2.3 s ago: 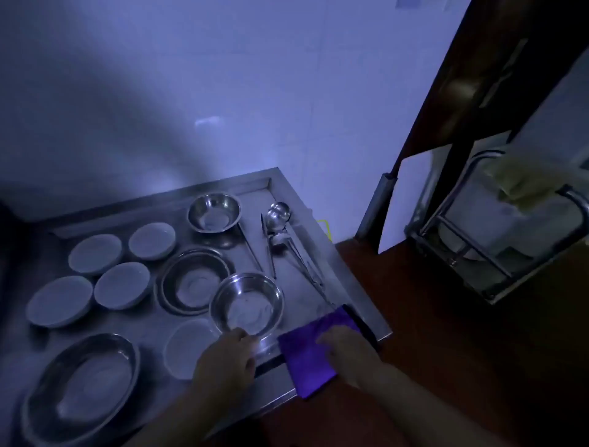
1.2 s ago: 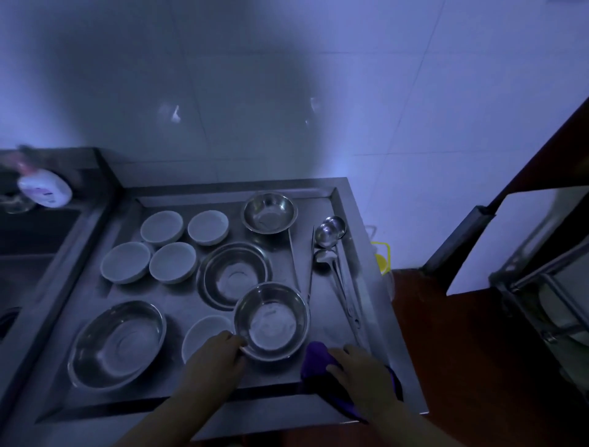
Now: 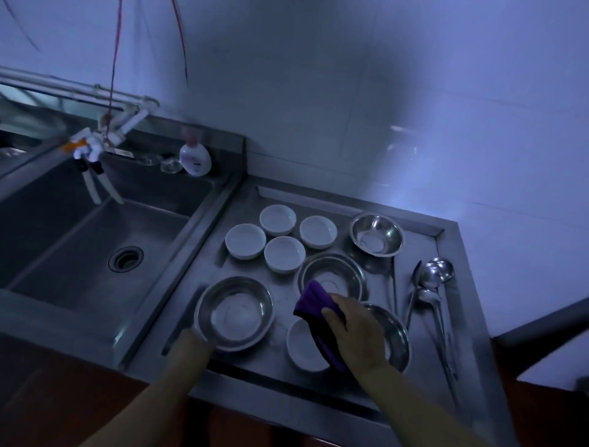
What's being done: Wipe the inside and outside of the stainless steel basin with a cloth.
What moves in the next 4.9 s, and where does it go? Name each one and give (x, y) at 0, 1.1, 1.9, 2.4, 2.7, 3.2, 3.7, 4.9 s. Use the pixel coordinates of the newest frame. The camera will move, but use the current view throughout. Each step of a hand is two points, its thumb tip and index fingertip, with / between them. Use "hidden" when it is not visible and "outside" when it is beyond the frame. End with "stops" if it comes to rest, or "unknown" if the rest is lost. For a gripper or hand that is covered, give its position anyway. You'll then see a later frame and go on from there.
purple cloth: (320, 318) (259, 295) (229, 227) (255, 211) (224, 210) (243, 205) (232, 213) (228, 192)
large stainless steel basin: (235, 313) (248, 237) (247, 200) (227, 196) (242, 177) (231, 179) (239, 183) (260, 153)
left hand: (217, 345)/(210, 349) (201, 234)/(214, 211) (182, 210)/(187, 193) (152, 190)/(162, 180) (166, 187)/(171, 166) (147, 173)/(159, 156) (144, 156)/(150, 165) (173, 186)/(184, 163)
right hand: (326, 305)/(328, 293) (265, 289)/(280, 279) (198, 257)/(218, 212) (247, 259)/(230, 218) (198, 249)/(190, 191) (231, 231)/(218, 204) (232, 230)/(213, 216) (212, 212)/(195, 185)

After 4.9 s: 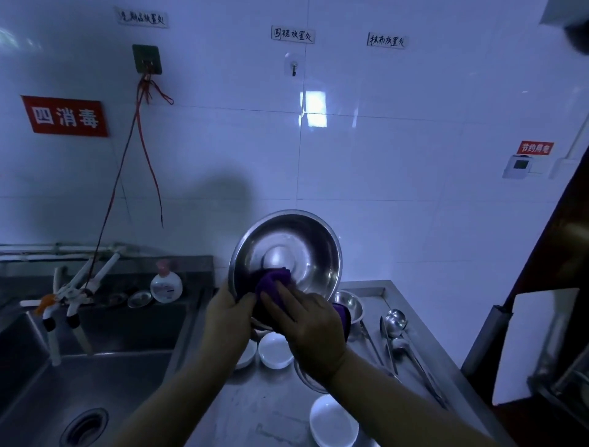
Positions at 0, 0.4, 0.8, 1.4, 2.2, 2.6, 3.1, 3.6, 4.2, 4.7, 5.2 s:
purple cloth: (283, 291) (293, 292) (279, 287) (272, 295) (263, 287) (310, 280) (270, 304) (280, 308) (282, 293) (291, 265) (278, 265)
large stainless steel basin: (285, 265) (283, 274) (284, 264) (271, 268) (268, 275) (272, 299) (265, 285) (264, 294) (263, 281) (270, 291) (272, 276)
left hand: (251, 297)/(258, 282) (246, 272)/(258, 258) (244, 286)/(254, 281) (243, 294)/(242, 281) (228, 270)/(242, 267) (237, 283)/(250, 281) (227, 273)/(241, 276) (234, 273)/(237, 266) (244, 346)/(259, 328) (249, 283)/(259, 289) (258, 262)/(271, 274)
right hand: (275, 307)/(264, 293) (292, 301)/(279, 300) (275, 301)/(262, 289) (265, 309)/(255, 294) (264, 314)/(242, 295) (278, 286)/(262, 273) (250, 343)/(254, 311) (284, 315)/(270, 318) (277, 307)/(271, 293) (273, 292)/(283, 261) (279, 272)/(271, 252)

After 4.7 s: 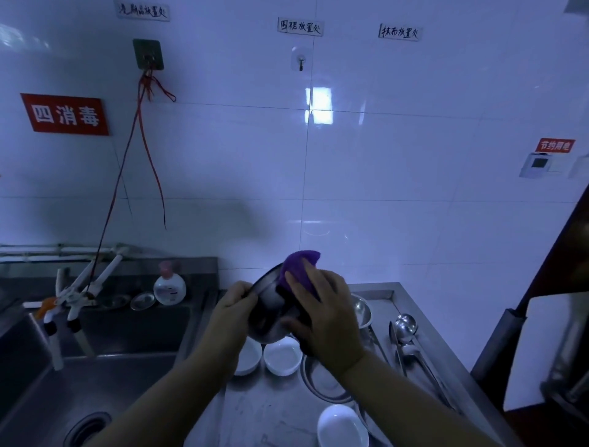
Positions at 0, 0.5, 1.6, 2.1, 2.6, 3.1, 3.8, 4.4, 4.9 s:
purple cloth: (300, 275) (286, 276) (294, 294) (303, 287) (305, 281) (341, 304) (332, 314) (333, 319) (360, 311)
large stainless steel basin: (278, 302) (280, 287) (289, 291) (295, 289) (297, 288) (295, 294) (296, 308) (304, 317) (310, 297)
left hand: (255, 294)/(266, 300) (265, 273)/(279, 285) (273, 276)/(285, 286) (274, 282)/(292, 297) (277, 271)/(295, 287) (259, 271)/(281, 281) (286, 273)/(286, 289) (290, 288)/(299, 299) (282, 272)/(282, 281)
right hand: (281, 306)/(291, 271) (288, 284)/(279, 262) (297, 288)/(305, 261) (318, 270)/(326, 242) (306, 269)/(309, 246) (331, 254)/(326, 257) (320, 274)/(314, 272) (310, 280)/(321, 281) (353, 258)/(352, 267)

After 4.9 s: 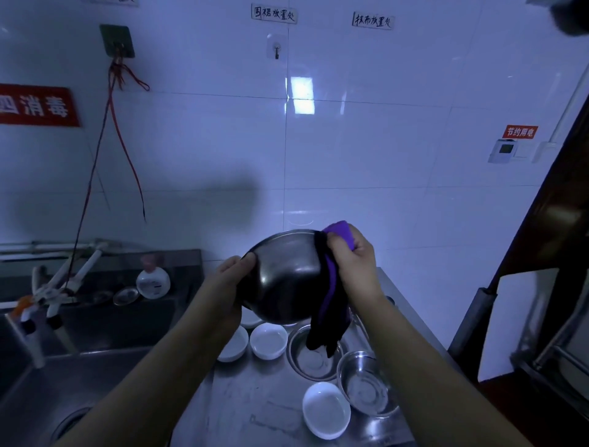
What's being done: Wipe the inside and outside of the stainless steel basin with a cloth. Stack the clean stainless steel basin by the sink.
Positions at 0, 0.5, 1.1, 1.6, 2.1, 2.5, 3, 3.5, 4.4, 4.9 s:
purple cloth: (333, 288) (312, 279) (303, 288) (308, 284) (295, 302) (276, 330) (257, 359) (250, 378) (327, 344) (404, 330)
large stainless steel basin: (286, 277) (283, 270) (275, 277) (264, 275) (248, 284) (169, 285) (172, 331) (174, 366) (166, 367) (166, 367)
medium stainless steel basin: (370, 383) (370, 383) (370, 383) (370, 383) (370, 383) (370, 383) (370, 383) (370, 383) (370, 383) (370, 334)
left hand: (258, 254)/(260, 263) (244, 260)/(271, 259) (239, 264)/(266, 266) (232, 264)/(264, 269) (226, 278)/(255, 279) (154, 281)/(160, 283) unknown
right hand: (326, 239)/(325, 247) (298, 243)/(313, 223) (303, 261)/(304, 232) (307, 248)/(301, 228) (287, 305)/(298, 262) (263, 302)/(265, 290) (244, 334)/(251, 322) (245, 350)/(250, 342) (330, 316)/(334, 316) (407, 305)/(410, 308)

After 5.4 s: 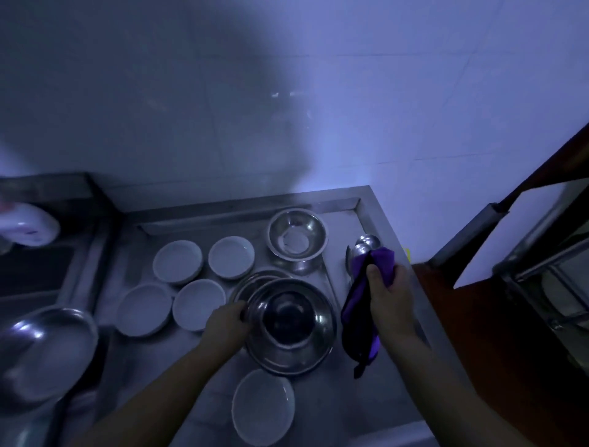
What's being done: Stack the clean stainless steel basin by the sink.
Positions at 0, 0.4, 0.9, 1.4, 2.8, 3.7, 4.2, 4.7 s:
purple cloth: (364, 306) (257, 328) (8, 405) (98, 400) outside outside outside outside
medium stainless steel basin: (289, 326) (133, 329) outside outside hidden hidden hidden hidden
left hand: (250, 319)/(245, 327) (88, 320)/(103, 313) outside outside outside outside outside outside
right hand: (372, 266)/(378, 269) (261, 279)/(268, 280) outside/(23, 385) (30, 433)/(9, 384) outside outside outside outside

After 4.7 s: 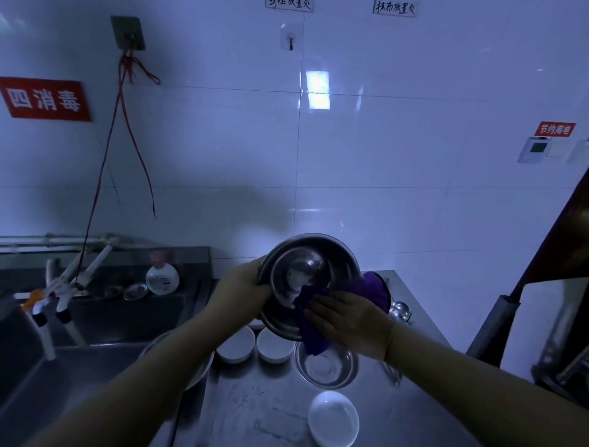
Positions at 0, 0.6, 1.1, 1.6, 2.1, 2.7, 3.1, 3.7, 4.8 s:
purple cloth: (339, 309) (333, 306) (315, 305) (316, 288) (313, 312) (329, 309) (309, 326) (331, 331) (320, 299)
medium stainless steel basin: (309, 286) (305, 272) (298, 260) (303, 279) (298, 279) (300, 287) (297, 293) (297, 296) (294, 297)
left hand: (273, 285)/(289, 284) (261, 290)/(274, 290) (268, 288)/(270, 277) (260, 292)/(280, 278) (254, 290)/(274, 275) (264, 284)/(283, 272) (257, 285)/(279, 272) (263, 298)/(256, 273) (261, 269)/(296, 287)
right hand: (320, 316)/(308, 312) (307, 308)/(297, 300) (291, 313)/(284, 294) (318, 302)/(311, 279) (321, 351)/(305, 311) (320, 336)/(286, 299) (301, 347)/(305, 307) (318, 332)/(317, 323) (284, 316)/(292, 274)

